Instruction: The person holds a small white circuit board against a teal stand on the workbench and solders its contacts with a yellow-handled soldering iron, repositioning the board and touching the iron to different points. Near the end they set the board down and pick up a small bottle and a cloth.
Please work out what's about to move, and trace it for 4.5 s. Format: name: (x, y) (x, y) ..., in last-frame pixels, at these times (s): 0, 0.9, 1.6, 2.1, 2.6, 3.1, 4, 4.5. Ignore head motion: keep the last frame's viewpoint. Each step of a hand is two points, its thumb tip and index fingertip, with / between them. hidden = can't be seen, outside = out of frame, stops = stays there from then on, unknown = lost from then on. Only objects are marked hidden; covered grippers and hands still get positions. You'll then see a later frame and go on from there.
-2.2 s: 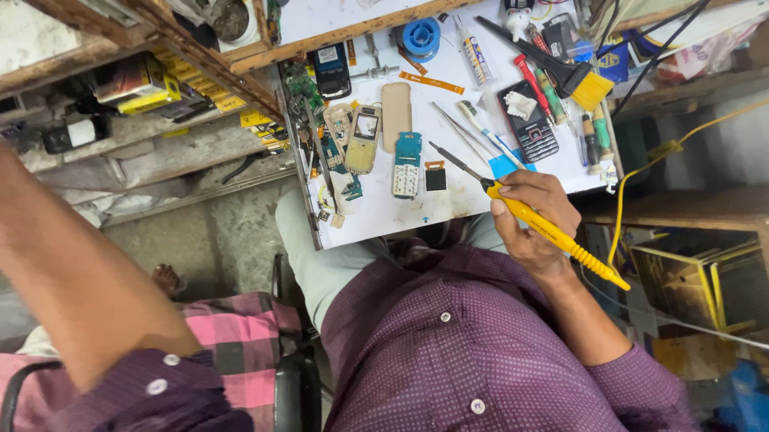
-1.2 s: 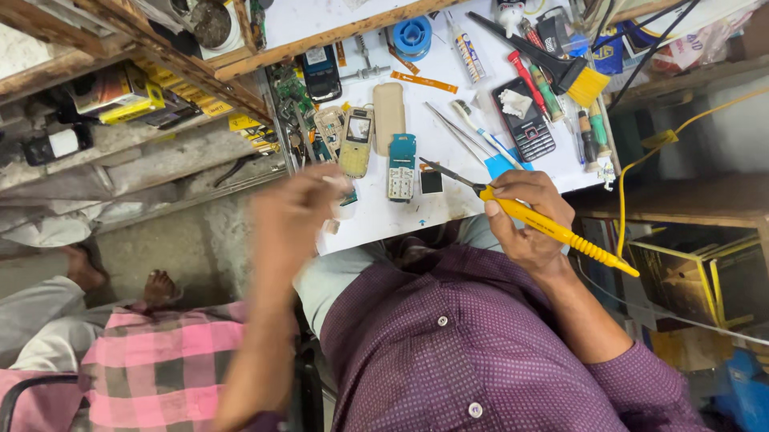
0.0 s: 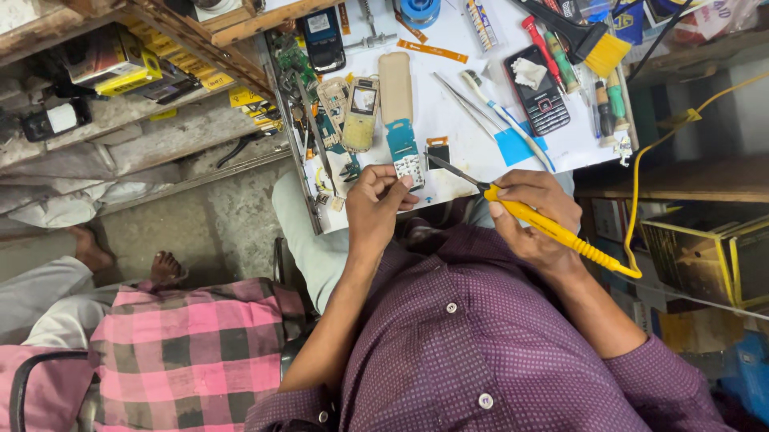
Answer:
yellow soldering iron: (529, 214) (550, 210) (545, 203) (537, 208) (532, 217) (534, 219) (536, 218) (540, 217)
teal phone circuit board with white keypad: (405, 155) (434, 158) (432, 153) (427, 157) stops
left hand: (407, 178)/(400, 172) (442, 178)/(434, 175) (440, 175)/(434, 171) (433, 177)/(427, 173) (425, 184)/(418, 181) stops
right hand: (490, 197)/(504, 191) (513, 196)/(526, 188) (509, 190)/(521, 182) (500, 195)/(512, 187) (494, 203)/(505, 194) (494, 205)/(507, 197) stops

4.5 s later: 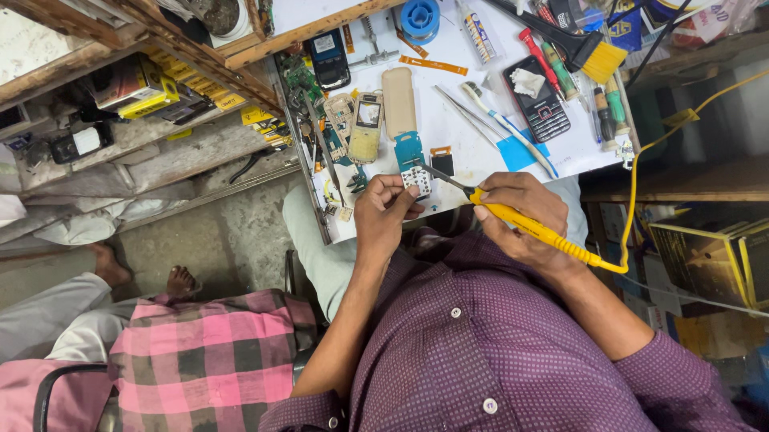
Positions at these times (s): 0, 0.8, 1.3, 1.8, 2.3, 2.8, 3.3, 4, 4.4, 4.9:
yellow soldering iron: (515, 217) (515, 214) (517, 214) (520, 212) (524, 210) (526, 209) (528, 206) (530, 204) stops
right hand: (477, 204)/(487, 195) (474, 201)/(486, 191) (475, 201)/(487, 191) (478, 199)/(490, 189) (480, 197)/(492, 187) (480, 196)/(492, 186) (482, 193)/(494, 182) (484, 191)/(497, 180) stops

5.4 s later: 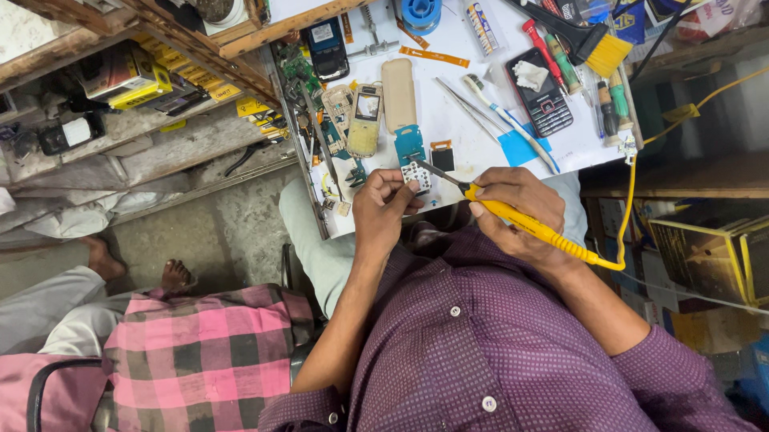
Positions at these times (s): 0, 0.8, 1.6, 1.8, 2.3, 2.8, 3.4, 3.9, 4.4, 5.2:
yellow soldering iron: (511, 214) (512, 215) (513, 216) (513, 216) (513, 215) (513, 215) (516, 215) (621, 172) (641, 167) (617, 160)
teal phone circuit board with white keypad: (411, 160) (413, 161) (415, 160) (416, 160) (417, 160) (417, 160) (419, 160) (429, 124) (438, 112) (419, 153)
left hand: (414, 183)/(408, 180) (416, 183)/(410, 180) (418, 183)/(413, 180) (418, 183)/(413, 180) (420, 183)/(414, 180) (421, 183)/(414, 181) (421, 186)/(416, 182) (435, 149)/(429, 144) (442, 138)/(437, 132) (411, 173)/(401, 164)
right hand: (471, 202)/(482, 193) (471, 203)/(483, 194) (472, 204)/(484, 194) (473, 204)/(483, 195) (473, 203)/(484, 195) (473, 204)/(483, 196) (477, 202)/(488, 194) (584, 155)/(606, 151) (606, 147)/(629, 143) (595, 146)/(610, 141)

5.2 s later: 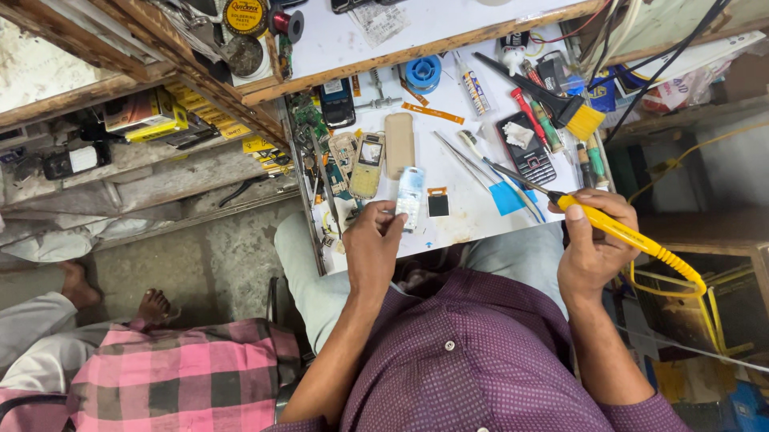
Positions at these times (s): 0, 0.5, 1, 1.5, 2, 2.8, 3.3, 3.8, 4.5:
yellow soldering iron: (594, 216) (579, 213) (577, 215) (603, 192) (612, 176) (596, 164) (570, 167) (568, 175) (492, 175)
teal phone circuit board with white keypad: (410, 198) (404, 197) (402, 197) (395, 179) stops
small phone LCD screen with orange ribbon: (439, 204) (439, 204) (439, 204) (439, 204) (439, 204) (439, 204) (439, 204) (432, 200) (455, 203)
left hand: (403, 218)/(394, 208) (406, 214)/(397, 216) (426, 220)/(414, 223) (440, 210)/(428, 203) (434, 200)/(423, 195) (377, 189)/(369, 184) (435, 187)/(406, 177) (434, 190)/(422, 172) (429, 188)/(435, 186)
right hand: (573, 203)/(586, 199) (557, 202)/(570, 195) (558, 207)/(569, 199) (620, 172)/(597, 170) (647, 152)/(615, 161) (623, 145)/(596, 145) (571, 168)/(570, 147) (563, 179)/(557, 164) (449, 190)/(469, 167)

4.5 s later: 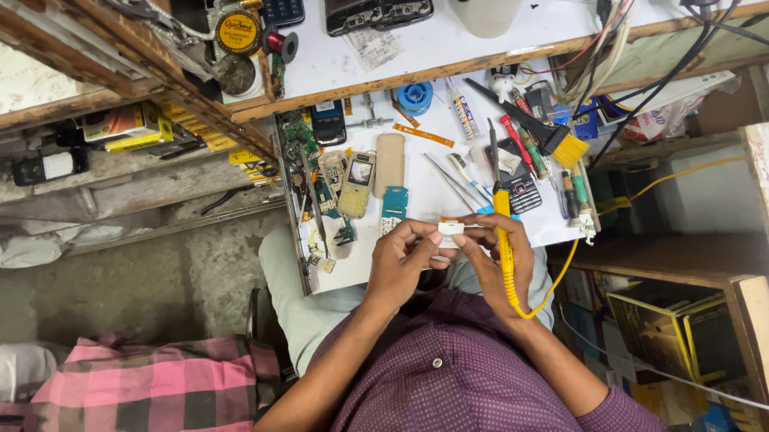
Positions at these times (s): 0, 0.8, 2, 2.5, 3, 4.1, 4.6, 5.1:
yellow soldering iron: (503, 228) (527, 226) (509, 203) (504, 206) (507, 208) (503, 207) stops
teal phone circuit board with white keypad: (393, 214) (399, 217) (449, 193) (446, 196) (448, 203) stops
small phone LCD screen with orange ribbon: (451, 234) (477, 238) (449, 216) (446, 220) (449, 223) stops
left hand: (438, 235)/(442, 232) (401, 232)/(386, 209) (446, 213)/(444, 198) (443, 217)/(442, 203) (442, 219)/(444, 207) (448, 226)/(446, 216) stops
right hand: (459, 240)/(480, 218) (486, 238)/(507, 222) (463, 220)/(485, 200) (458, 221)/(482, 202) (463, 220)/(485, 201) (460, 218)/(480, 198) stops

